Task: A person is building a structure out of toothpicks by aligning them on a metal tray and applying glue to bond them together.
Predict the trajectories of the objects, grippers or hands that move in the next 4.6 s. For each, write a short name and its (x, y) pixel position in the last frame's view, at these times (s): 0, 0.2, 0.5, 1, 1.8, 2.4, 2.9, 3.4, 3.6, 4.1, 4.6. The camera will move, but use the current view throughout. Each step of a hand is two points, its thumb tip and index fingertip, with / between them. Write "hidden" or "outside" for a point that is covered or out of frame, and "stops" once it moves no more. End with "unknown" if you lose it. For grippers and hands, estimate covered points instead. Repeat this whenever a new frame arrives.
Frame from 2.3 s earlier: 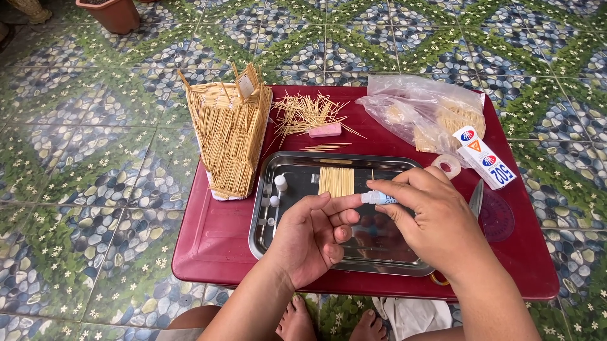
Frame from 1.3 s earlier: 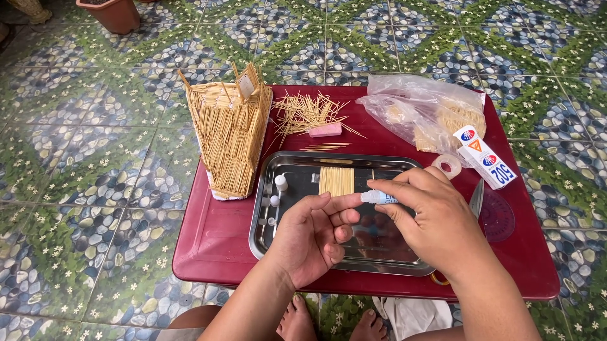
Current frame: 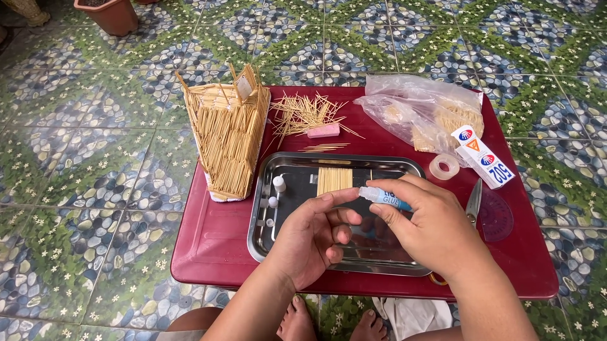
small blue glue tube: (384, 197) (384, 198) (381, 195) (399, 182) (471, 171) stops
left hand: (332, 196)/(358, 193) (331, 196)/(358, 192) (330, 195)/(358, 191) (319, 195)/(353, 192) (303, 182)/(329, 177) (302, 178)/(319, 165) (334, 140)/(334, 145) (329, 185)/(342, 167) (332, 190)/(343, 167) (335, 193)/(349, 169) (336, 193)/(347, 171)
right hand: (377, 206)/(369, 185) (375, 206)/(369, 186) (372, 203)/(372, 180) (388, 196)/(383, 181) (454, 186)/(494, 166) (363, 213)/(351, 196) (356, 217)/(344, 200) (352, 226)/(341, 204) (353, 226)/(350, 217) stops

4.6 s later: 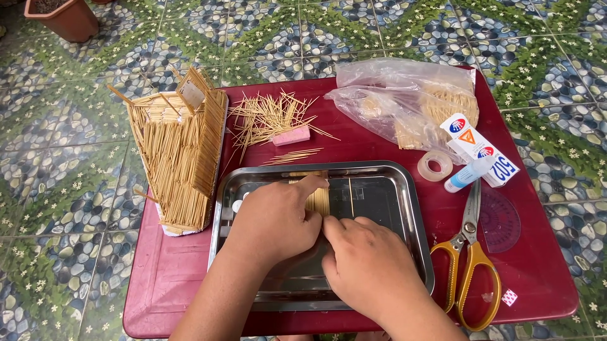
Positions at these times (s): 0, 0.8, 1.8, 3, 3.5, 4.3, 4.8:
left hand: (308, 214)/(322, 184) (298, 221)/(314, 190) (303, 225)/(316, 203) (301, 230)/(313, 201) (312, 221)/(328, 181) (305, 225)/(311, 193) (307, 226)/(320, 194)
right hand: (336, 251)/(333, 242) (337, 252)/(330, 238) (340, 248)/(328, 224) (337, 250)/(322, 218) (339, 250)/(331, 242) (339, 250)/(324, 228) (340, 249)/(328, 234)

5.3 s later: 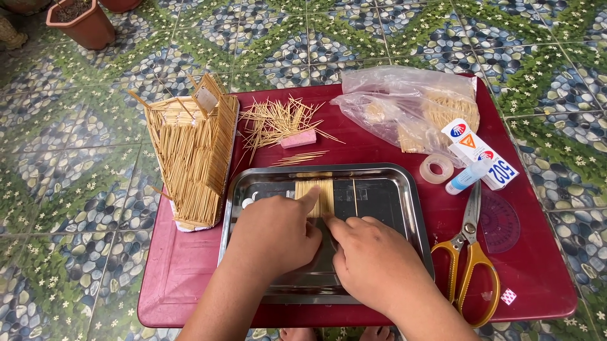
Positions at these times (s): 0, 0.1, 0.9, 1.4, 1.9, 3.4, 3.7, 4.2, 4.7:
translucent purple protractor: (499, 223) (499, 223) (499, 223) (499, 223) hidden (522, 231) (457, 202) (297, 174) (295, 177)
left hand: (308, 227)/(312, 194) (310, 225)/(315, 184) (315, 231)/(315, 212) (315, 232)/(317, 204) (310, 232)/(315, 205) (300, 231)/(314, 193) (296, 228)/(311, 189) (318, 252)/(325, 213) (315, 243)/(319, 202)
right hand: (340, 247)/(326, 222) (340, 247)/(328, 226) (341, 249)/(326, 223) (343, 246)/(325, 215) (423, 212)/(413, 201) (506, 236)/(542, 224) (469, 212)/(466, 193) (312, 170)/(317, 168) (310, 172)/(318, 172)

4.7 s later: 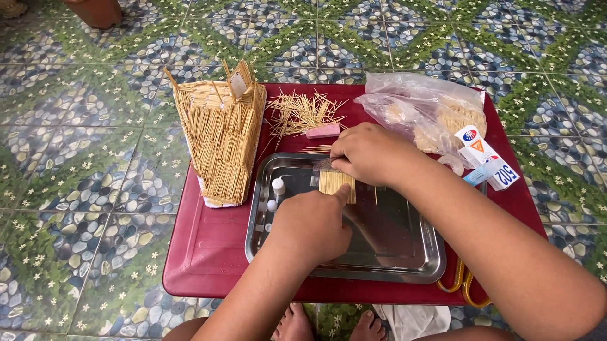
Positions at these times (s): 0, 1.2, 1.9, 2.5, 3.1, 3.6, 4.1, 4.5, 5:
left hand: (340, 226)/(342, 190) (346, 225)/(345, 193) (349, 229)/(346, 193) (352, 227)/(347, 197) (350, 220)/(346, 190) (349, 230)/(348, 202) (351, 222)/(349, 189) (349, 224)/(347, 190) (350, 227)/(344, 195)

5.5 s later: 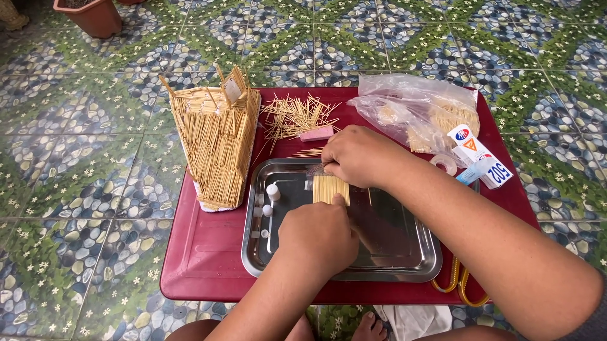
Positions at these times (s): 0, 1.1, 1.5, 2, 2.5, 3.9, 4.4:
left hand: (344, 231)/(333, 201) (338, 226)/(328, 194) (340, 217)/(328, 186) (338, 224)/(332, 197) (341, 224)/(336, 197) (347, 227)/(336, 197) (341, 217)/(329, 187)

